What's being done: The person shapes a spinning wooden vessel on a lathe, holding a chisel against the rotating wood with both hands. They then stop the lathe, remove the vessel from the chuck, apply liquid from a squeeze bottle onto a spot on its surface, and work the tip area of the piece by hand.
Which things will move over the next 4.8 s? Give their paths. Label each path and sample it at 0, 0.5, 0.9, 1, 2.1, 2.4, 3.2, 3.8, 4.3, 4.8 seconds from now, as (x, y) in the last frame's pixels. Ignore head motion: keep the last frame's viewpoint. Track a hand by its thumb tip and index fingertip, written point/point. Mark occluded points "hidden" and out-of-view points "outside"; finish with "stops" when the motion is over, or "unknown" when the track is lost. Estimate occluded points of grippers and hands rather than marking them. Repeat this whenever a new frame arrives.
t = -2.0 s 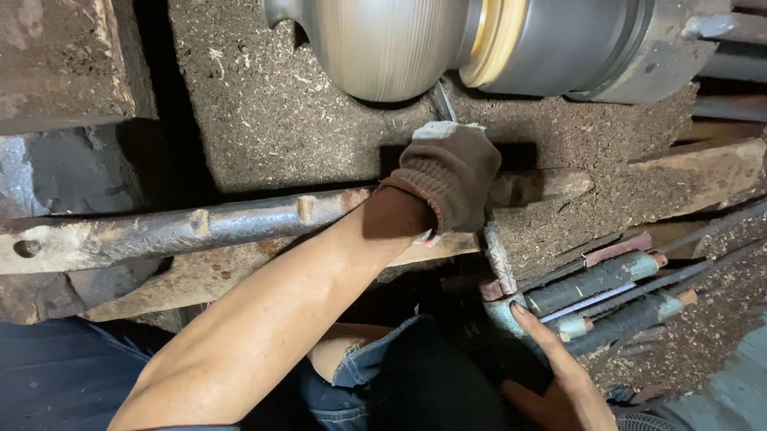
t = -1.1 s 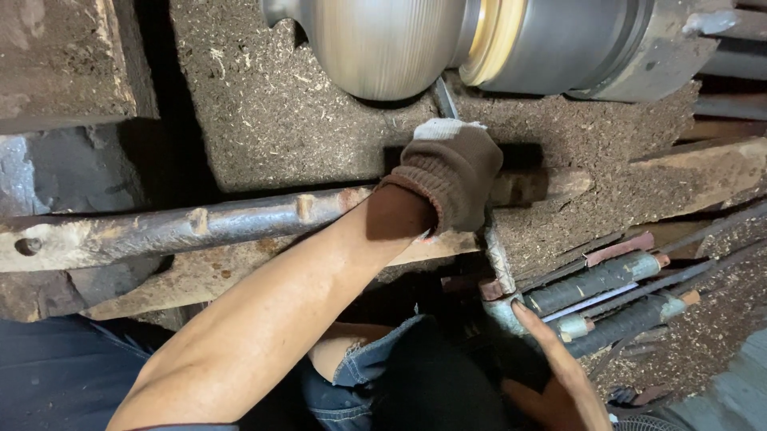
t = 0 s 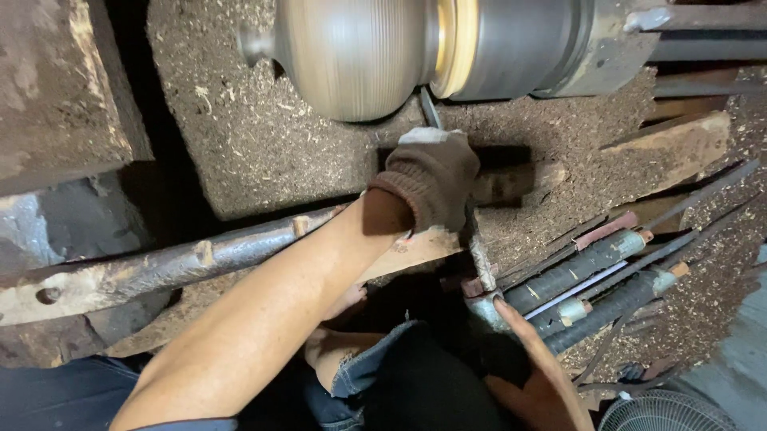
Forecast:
long turning chisel with black wrapped handle: (482, 261) (464, 281) (468, 272) (473, 274) (486, 259) (481, 254) (480, 256) (491, 274) (479, 259) (480, 254)
left hand: (454, 190)/(447, 179) (439, 82)/outside (418, 96)/outside (420, 112)/outside (433, 200)/(426, 195) (436, 195)/(432, 184) (435, 194)/(432, 186) (443, 181)/(436, 181) (434, 196)/(428, 182) (438, 196)/(435, 175)
right hand: (492, 378)/(500, 302) (473, 323)/(462, 327) (485, 341)/(477, 324) (497, 349)/(489, 321) (525, 390)/(514, 295) (515, 389)/(508, 300) (523, 342)/(511, 308) (567, 366)/(559, 326) (523, 375)/(537, 303) (547, 310)/(528, 304)

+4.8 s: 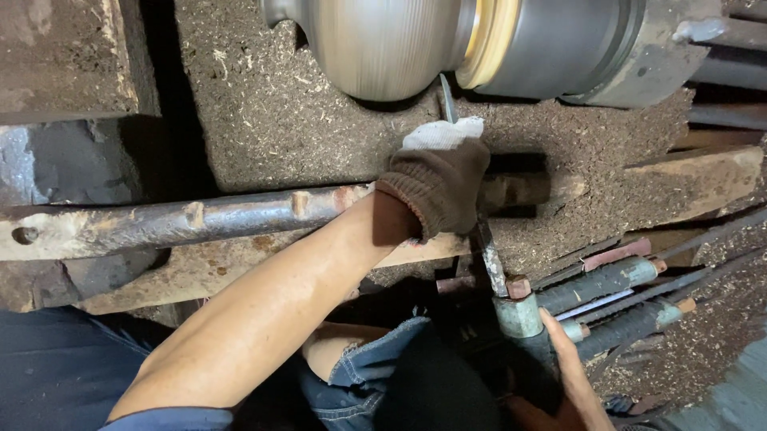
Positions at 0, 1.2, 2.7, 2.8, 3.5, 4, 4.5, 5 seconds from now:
long turning chisel with black wrapped handle: (493, 261) (495, 263) (475, 269) (474, 266) (477, 268) (484, 271) (484, 269) (476, 270)
left hand: (465, 197)/(463, 175) (465, 197)/(460, 176) (453, 201)/(461, 177) (455, 198)/(465, 167) (456, 210)/(459, 175) (453, 213)/(447, 184) (456, 223)/(451, 182) (454, 215)/(458, 181)
right hand: (550, 325)/(531, 316) (550, 372)/(547, 311) (488, 385)/(515, 305) (483, 373)/(510, 307) (499, 374)/(525, 310) (513, 395)/(526, 299) (509, 403)/(520, 298) (492, 383)/(517, 308)

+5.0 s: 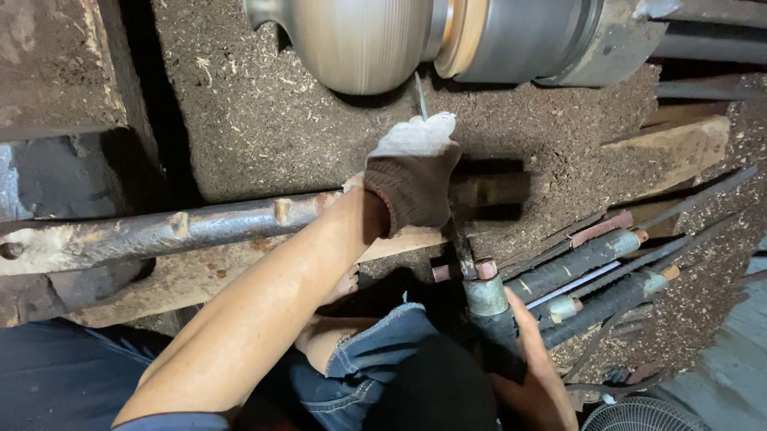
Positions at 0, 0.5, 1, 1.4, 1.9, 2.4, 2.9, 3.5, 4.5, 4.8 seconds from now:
long turning chisel with black wrapped handle: (465, 256) (462, 256) (460, 254) (469, 259) (480, 259) (453, 276) (449, 263) (454, 264) (442, 264) (449, 263)
left hand: (440, 204)/(442, 170) (438, 206)/(443, 169) (439, 200)/(444, 168) (438, 199)/(439, 170) (436, 197)/(435, 171) (440, 174)/(433, 171) (437, 190)/(438, 174) (430, 183)/(425, 176) (429, 188)/(425, 178) (423, 198)/(420, 186)
right hand: (487, 366)/(507, 292) (471, 357)/(499, 295) (476, 356)/(497, 293) (512, 350)/(515, 293) (541, 390)/(527, 287) (492, 399)/(507, 310) (482, 301)/(454, 296) (521, 353)/(501, 299) (472, 317)/(458, 304) (489, 340)/(489, 300)

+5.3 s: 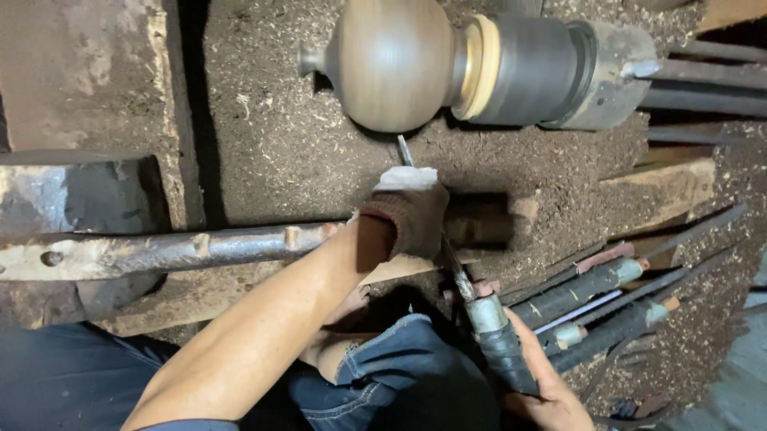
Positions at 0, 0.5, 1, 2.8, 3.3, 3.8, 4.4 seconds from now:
long turning chisel with black wrapped handle: (464, 283) (458, 287) (450, 289) hidden hidden (487, 322) (477, 344)
left hand: (432, 228)/(425, 215) (436, 234)/(432, 214) (434, 233)/(436, 211) (415, 133)/(440, 36) (318, 181)/(302, 89) (153, 307)/(114, 302) (194, 271)/(154, 257)
right hand: (506, 342)/(485, 326) (503, 337)/(486, 318) (484, 331)/(460, 327) unknown

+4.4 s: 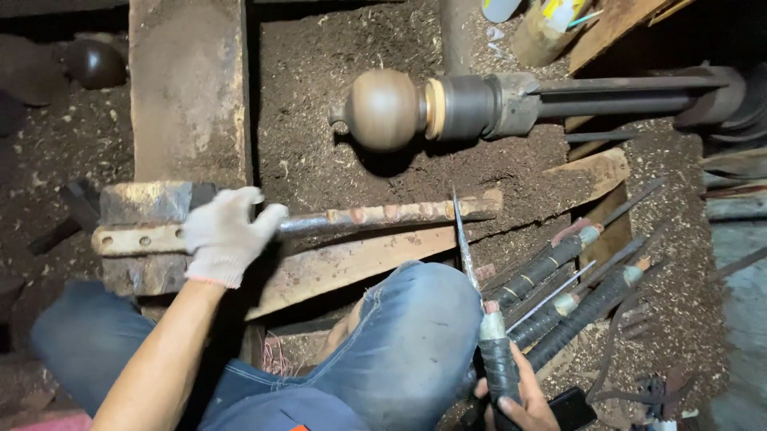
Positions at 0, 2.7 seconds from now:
notched metal tool rest bar: (302, 224) (313, 237)
dark polished round wooden vessel: (96, 62) (154, 41)
left hand: (282, 210)/(259, 205) (136, 85)/(131, 67)

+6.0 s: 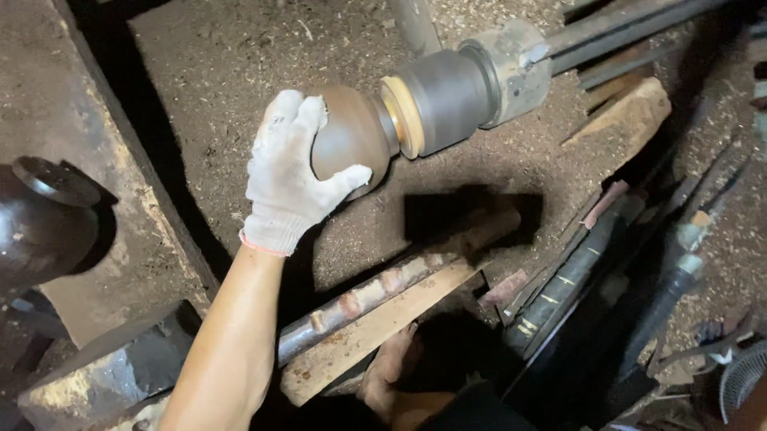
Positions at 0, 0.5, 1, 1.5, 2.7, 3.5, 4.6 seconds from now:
notched metal tool rest bar: (288, 344) (288, 344) (301, 353) (294, 363) stops
handful of brown sawdust: hidden hidden hidden hidden (432, 236) (423, 227) (403, 216)
left hand: (368, 177)/(326, 116) (358, 163)/(313, 111) (362, 152)/(313, 114) (380, 166)/(328, 126) (396, 167)/(362, 96) (395, 163)/(367, 80) (376, 156)/(359, 79)

